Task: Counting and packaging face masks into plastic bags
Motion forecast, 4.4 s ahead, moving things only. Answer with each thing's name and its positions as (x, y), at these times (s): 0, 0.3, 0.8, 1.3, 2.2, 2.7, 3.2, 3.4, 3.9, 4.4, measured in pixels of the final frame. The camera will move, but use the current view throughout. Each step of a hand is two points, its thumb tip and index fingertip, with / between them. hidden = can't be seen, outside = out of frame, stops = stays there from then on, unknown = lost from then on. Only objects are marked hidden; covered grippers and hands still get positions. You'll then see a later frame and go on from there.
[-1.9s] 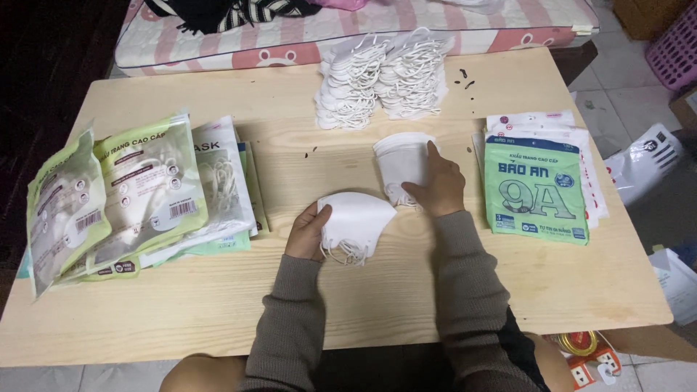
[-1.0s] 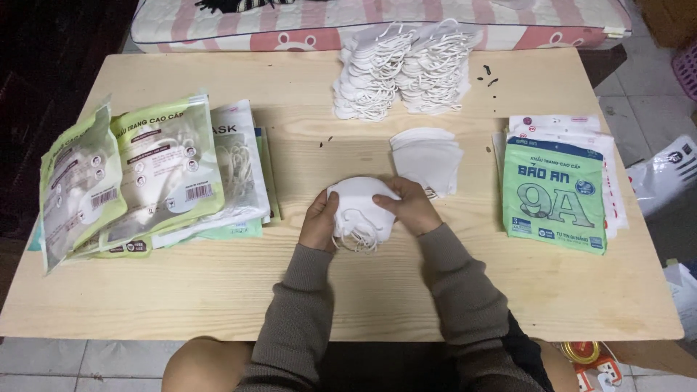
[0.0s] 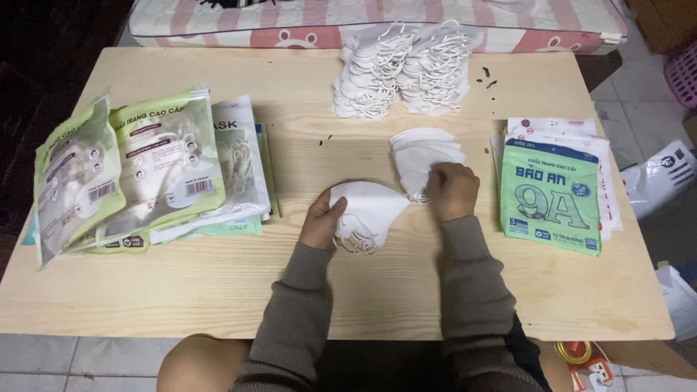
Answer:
left hand: (345, 197)/(346, 182) (337, 191)/(338, 179) (335, 188)/(339, 180) (343, 190)/(343, 180) (338, 193)/(338, 182) (337, 189)/(342, 180) (358, 200)/(357, 181) (359, 202)/(357, 183) (343, 198)/(338, 181) (332, 185)/(341, 177)
right hand: (432, 173)/(433, 168) (424, 171)/(426, 163) (370, 201)/(372, 195) (373, 198)/(374, 196) (443, 170)/(442, 165) (375, 205)/(375, 199) (411, 174)/(415, 165) (429, 181)/(434, 170) (446, 169)/(447, 165) (370, 208)/(373, 204)

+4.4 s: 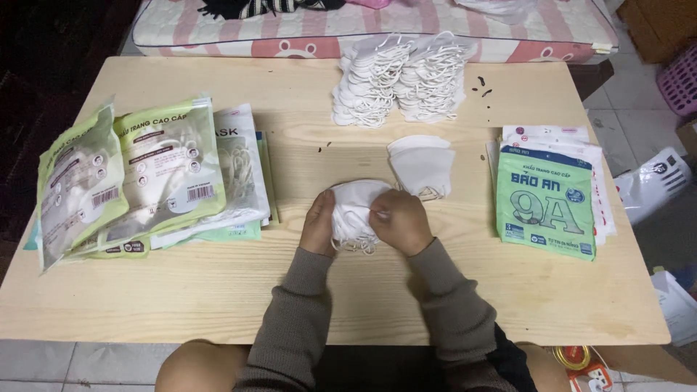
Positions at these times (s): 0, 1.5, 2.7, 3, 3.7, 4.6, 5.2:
stack of white face masks: (356, 212) (356, 207) (358, 191) (341, 227) (342, 236) stops
left hand: (331, 191)/(340, 184) (315, 201)/(332, 177) (321, 190)/(319, 175) (306, 191)/(336, 181) (314, 188)/(335, 205) (320, 188)/(340, 206) (317, 193)/(335, 209)
right hand: (368, 214)/(371, 210) (361, 228)/(363, 206) (369, 200)/(376, 185) (336, 240)/(340, 217) (349, 229)/(343, 204) (355, 230)/(341, 218) (348, 242)/(342, 227)

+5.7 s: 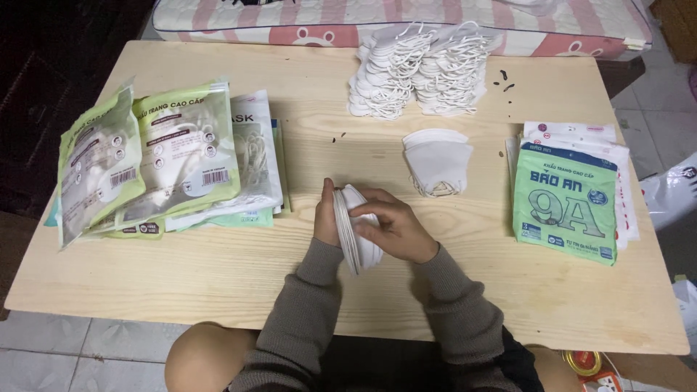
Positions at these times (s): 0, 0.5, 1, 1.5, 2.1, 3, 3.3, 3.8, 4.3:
stack of white face masks: (355, 228) (355, 228) (355, 228) (355, 228) (356, 228) (357, 228) (361, 225) (373, 182) (374, 184)
left hand: (329, 181)/(349, 194) (329, 178)/(348, 193) (330, 179)/(351, 195) (329, 180)/(348, 195) (330, 180)/(349, 197) (330, 181)/(346, 198) (334, 182)/(347, 199) (371, 195)/(369, 189) (369, 210)/(365, 194)
right hand: (355, 226)/(351, 214) (365, 220)/(352, 197) (355, 233)/(352, 214) (353, 232)/(349, 211) (356, 223)/(350, 207) (355, 231)/(353, 209) (359, 224)/(364, 181) (393, 186)/(407, 162) (371, 208)/(393, 159)

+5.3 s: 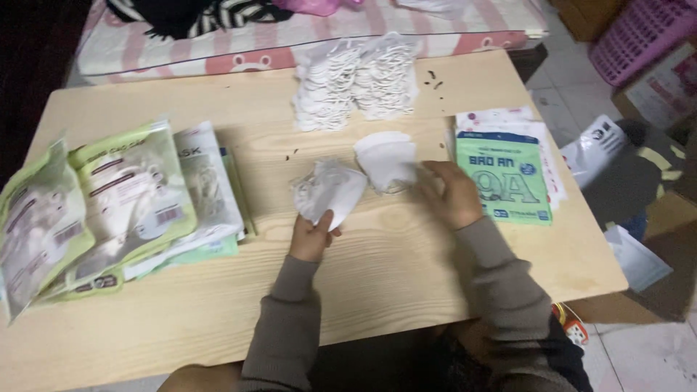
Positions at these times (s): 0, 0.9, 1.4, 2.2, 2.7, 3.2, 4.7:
stack of white face masks: (329, 193) (306, 213) (363, 250) (448, 213) (439, 219) (398, 240) (418, 258)
green Bao An 9A plastic bag: (503, 176) (428, 240) (361, 259) (351, 252) (320, 239) (325, 248) (344, 235)
left hand: (330, 211)/(330, 208) (313, 236)/(324, 253) (352, 268)/(354, 261) (425, 269)/(400, 225) (354, 258)/(356, 248) (358, 250)/(355, 242) (356, 248)/(356, 235)
right hand: (421, 184)/(423, 161) (380, 237)/(378, 208) (380, 243)/(368, 231) (451, 215)/(453, 198) (446, 222)/(449, 194) (411, 246)/(405, 212) (429, 260)/(423, 227)

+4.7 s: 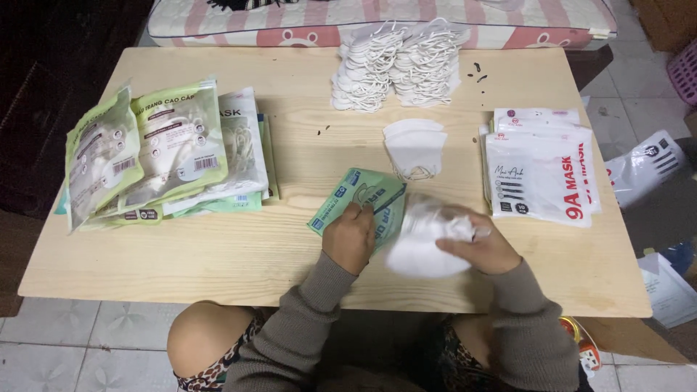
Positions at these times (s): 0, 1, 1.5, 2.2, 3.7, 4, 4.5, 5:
stack of white face masks: (428, 240) (401, 227) hidden hidden hidden hidden hidden hidden
green Bao An 9A plastic bag: (359, 207) (353, 206) (367, 222) (381, 269) (279, 76) (278, 84) stops
left hand: (369, 221)/(371, 208) (381, 218)/(377, 206) (413, 243)/(413, 236) (363, 235)/(368, 235) (331, 232)/(333, 213) (331, 225)/(329, 229) (336, 225)/(333, 214) (352, 185)/(351, 176)
right hand: (438, 243)/(438, 211) (400, 232)/(412, 204) (396, 235)/(397, 236) (400, 243)/(398, 229) (296, 86)/(300, 79) (306, 90)/(319, 79) (420, 147)/(445, 125) (407, 160)/(434, 134)

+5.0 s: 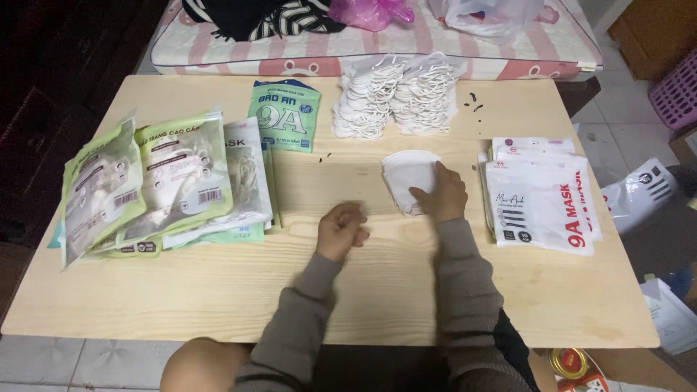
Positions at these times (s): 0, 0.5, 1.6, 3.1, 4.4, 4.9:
thin stack of white face masks: hidden (411, 184) (367, 223) (370, 222) (360, 216) (363, 218)
left hand: (359, 216)/(358, 207) (356, 205)/(359, 200) (345, 209)/(351, 206) (343, 208)/(350, 204) (344, 204)/(352, 202) (340, 205)/(345, 200)
right hand: (413, 190)/(439, 164) (426, 186)/(428, 185) (418, 197)/(418, 199) (417, 198)/(423, 191) (371, 219)/(371, 221) (417, 197)/(420, 195)

